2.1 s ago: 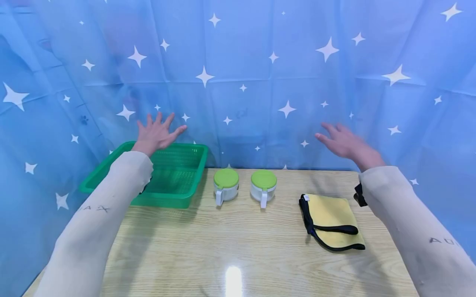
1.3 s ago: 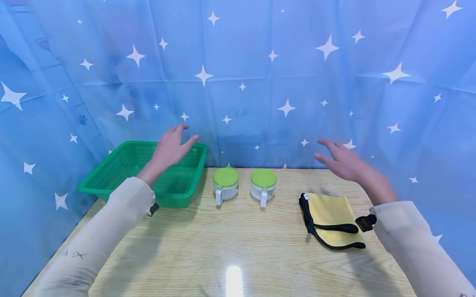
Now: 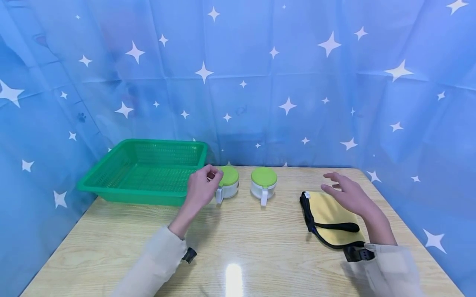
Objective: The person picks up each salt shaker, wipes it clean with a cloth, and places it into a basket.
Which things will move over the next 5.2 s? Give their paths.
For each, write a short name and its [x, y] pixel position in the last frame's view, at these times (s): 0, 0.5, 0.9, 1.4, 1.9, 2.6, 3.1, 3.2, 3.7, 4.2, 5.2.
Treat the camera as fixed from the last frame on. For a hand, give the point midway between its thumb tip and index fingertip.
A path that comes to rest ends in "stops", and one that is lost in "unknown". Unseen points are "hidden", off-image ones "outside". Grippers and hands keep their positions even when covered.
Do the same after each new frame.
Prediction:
yellow cloth with black trim: [332, 219] [332, 219] [332, 219] [332, 219] [332, 217] [336, 216] [340, 204] [341, 201] [339, 199] [336, 200] [331, 199]
left hand: [228, 174] [247, 184] [254, 182] [260, 182] [263, 187] [269, 192] [272, 193] [273, 193] [275, 193] [275, 194] [268, 185]
right hand: [328, 180] [339, 189] [351, 200] [355, 206] [353, 193] [342, 192] [349, 182] [349, 180] [347, 177] [345, 178] [339, 177]

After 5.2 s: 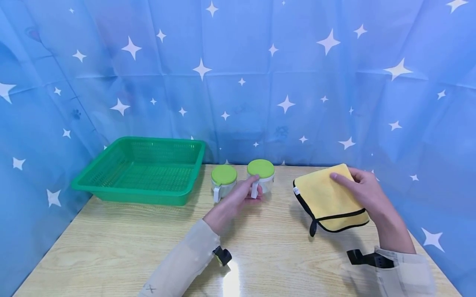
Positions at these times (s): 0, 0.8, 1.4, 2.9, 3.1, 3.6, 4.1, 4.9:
salt shaker with green lid: [261, 175] [264, 168] [268, 167] stops
yellow cloth with black trim: [330, 198] [310, 203] [298, 209] [289, 219] [289, 217] [290, 217] [292, 217] [295, 219]
left hand: [266, 184] [267, 178] [269, 178] [271, 178] [271, 178] [269, 177] [267, 176] [265, 175]
right hand: [338, 176] [318, 179] [301, 183] [284, 187] [286, 186] [287, 186] [290, 185] [291, 185]

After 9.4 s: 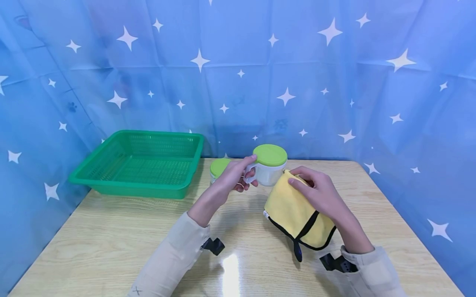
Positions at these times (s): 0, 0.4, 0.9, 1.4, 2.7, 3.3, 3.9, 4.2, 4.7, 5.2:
yellow cloth with black trim: [299, 211] [302, 212] [304, 207] [305, 208] [304, 210] [306, 203] stops
right hand: [294, 178] [296, 179] [299, 175] [298, 177] [298, 177] [301, 176] [302, 174] stops

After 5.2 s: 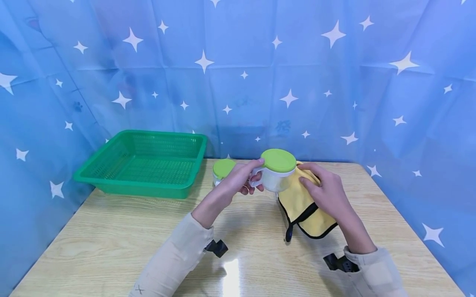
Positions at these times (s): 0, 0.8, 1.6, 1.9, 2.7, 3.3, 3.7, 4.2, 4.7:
salt shaker with green lid: [277, 170] [275, 173] [279, 176] [279, 176] [282, 178] [282, 179] [287, 183] stops
left hand: [263, 172] [261, 174] [262, 175] [264, 177] [265, 179] [266, 179] [269, 183] stops

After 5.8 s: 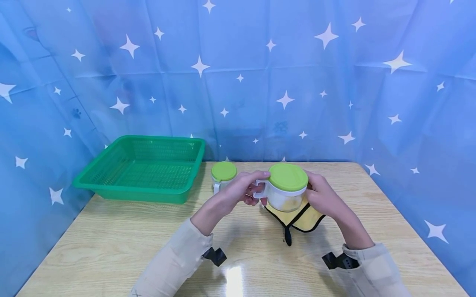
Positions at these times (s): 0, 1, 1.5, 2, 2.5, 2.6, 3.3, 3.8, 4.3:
salt shaker with green lid: [286, 186] [287, 188] [283, 183] [272, 170] [266, 166] [265, 165] [256, 157] [230, 148] [194, 141]
yellow cloth with black trim: [299, 206] [299, 204] [301, 202] [302, 196] stops
left hand: [268, 184] [271, 184] [266, 180] [257, 173] [255, 171] [255, 171] [247, 167] [224, 158] [191, 146]
right hand: [301, 181] [299, 177] [299, 175] [306, 172] stops

